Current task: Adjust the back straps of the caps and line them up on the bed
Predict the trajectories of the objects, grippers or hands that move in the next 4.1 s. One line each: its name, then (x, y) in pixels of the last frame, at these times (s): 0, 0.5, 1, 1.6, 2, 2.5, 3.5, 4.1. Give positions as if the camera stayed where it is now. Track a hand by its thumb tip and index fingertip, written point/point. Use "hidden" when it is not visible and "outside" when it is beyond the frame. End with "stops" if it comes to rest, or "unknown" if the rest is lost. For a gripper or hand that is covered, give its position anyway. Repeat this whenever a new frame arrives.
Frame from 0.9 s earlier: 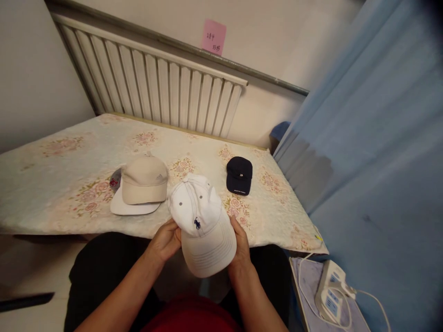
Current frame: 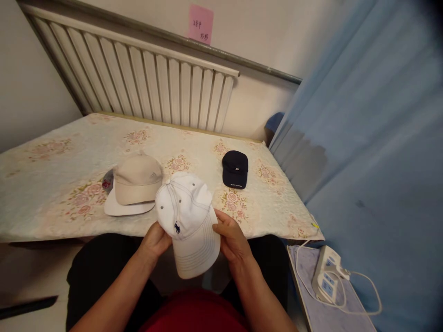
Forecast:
right hand: (212, 228)/(208, 207) (210, 231)/(206, 209) (208, 233)/(205, 209) (207, 234)/(204, 211) (207, 235)/(204, 211) (206, 235)/(204, 211) stops

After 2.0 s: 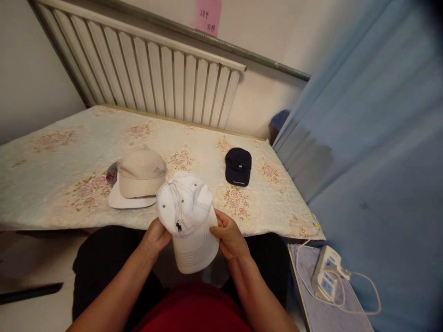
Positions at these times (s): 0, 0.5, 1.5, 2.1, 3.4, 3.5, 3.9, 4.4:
white baseball cap with dark pony logo: (188, 219) (187, 219) (187, 219) (186, 219) (199, 222) (199, 222) (201, 223) (206, 233)
left hand: (177, 213)/(182, 204) (177, 213)/(182, 205) (177, 214)/(182, 205) (177, 213)/(181, 205) (179, 212)/(184, 203) (179, 210)/(186, 203) (184, 213)/(190, 204) (192, 218)/(199, 213)
right hand: (210, 231)/(208, 207) (209, 231)/(207, 207) (209, 233)/(206, 209) (208, 233)/(205, 210) (220, 221)/(215, 213) (221, 221)/(216, 213) (223, 222)/(217, 208) (243, 209)/(215, 204)

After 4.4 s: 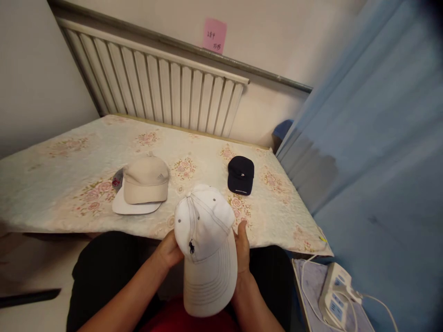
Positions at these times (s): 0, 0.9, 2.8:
white baseball cap with dark pony logo: (206, 243) (207, 248) (180, 249)
left hand: (193, 226)/(200, 222) (184, 222)/(198, 217) unknown
right hand: (244, 220)/(216, 213) (242, 219)/(221, 212) (210, 248)/(207, 239)

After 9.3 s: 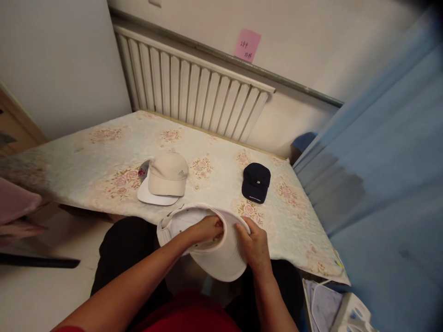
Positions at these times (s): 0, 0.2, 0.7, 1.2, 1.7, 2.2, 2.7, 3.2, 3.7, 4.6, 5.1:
white baseball cap with dark pony logo: (206, 240) (210, 238) (228, 216) (218, 220) (216, 233) (212, 237) (217, 239) (221, 237) (220, 240) (215, 239) (214, 239)
left hand: (224, 230)/(226, 232) (225, 230)/(229, 230) (201, 219)/(198, 226) (205, 216)/(204, 221) (202, 220)/(196, 227) (200, 218)/(195, 218) (204, 218)/(204, 209) (210, 222)/(209, 208) (208, 223)/(208, 209) (203, 222)/(203, 211) (201, 221)/(202, 210)
right hand: (239, 224)/(234, 220) (243, 224)/(239, 219) (263, 225)/(261, 221) (244, 237)/(242, 233) (237, 239)/(241, 250) (234, 241)/(237, 253) (238, 240)/(242, 251) (241, 235)/(242, 248) (243, 236)/(245, 244) (237, 234)/(237, 240) (227, 256)/(222, 255)

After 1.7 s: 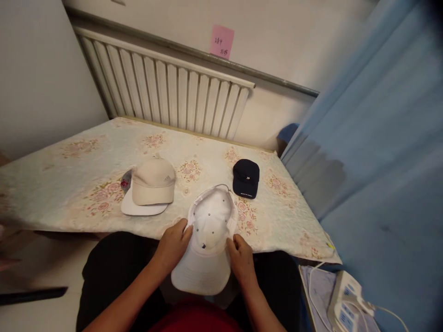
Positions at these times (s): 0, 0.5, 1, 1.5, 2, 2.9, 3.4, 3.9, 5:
white baseball cap with dark pony logo: (207, 238) (204, 242) (208, 243) (213, 241) (213, 244) (207, 244) (207, 244) (206, 242) (199, 220)
left hand: (191, 226)/(186, 234) (190, 224)/(185, 225) (193, 224)/(193, 214) (199, 228)/(197, 213) (197, 228)/(197, 214) (193, 228)/(193, 216) (192, 227)/(192, 216) (191, 225)/(190, 213) (208, 221)/(203, 233)
right hand: (229, 240)/(234, 251) (226, 243)/(230, 254) (231, 241)/(236, 251) (233, 235)/(235, 248) (236, 236)/(238, 244) (230, 234)/(231, 241) (220, 259)/(217, 258) (211, 274)/(207, 272) (206, 277)/(205, 252)

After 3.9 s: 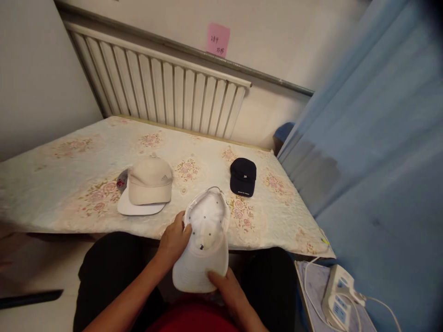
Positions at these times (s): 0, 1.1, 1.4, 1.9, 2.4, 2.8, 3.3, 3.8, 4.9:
white baseball cap with dark pony logo: (204, 240) (196, 218) (201, 230) (205, 244) (207, 247) (209, 253) (209, 256) (206, 255) (213, 175)
left hand: (188, 223)/(187, 212) (206, 219)/(201, 230) (197, 210)/(201, 207) (192, 216)/(196, 211) (187, 219)/(201, 216) (188, 226)/(200, 225) (189, 228)/(200, 227) (189, 227)/(197, 227) (184, 212)/(186, 209)
right hand: (209, 271)/(205, 269) (204, 274)/(203, 250) (224, 247)/(214, 244) (217, 245)/(211, 243) (229, 246)/(225, 230) (232, 238)/(226, 231) (234, 236)/(223, 231) (232, 261)/(222, 248) (224, 194)/(222, 185)

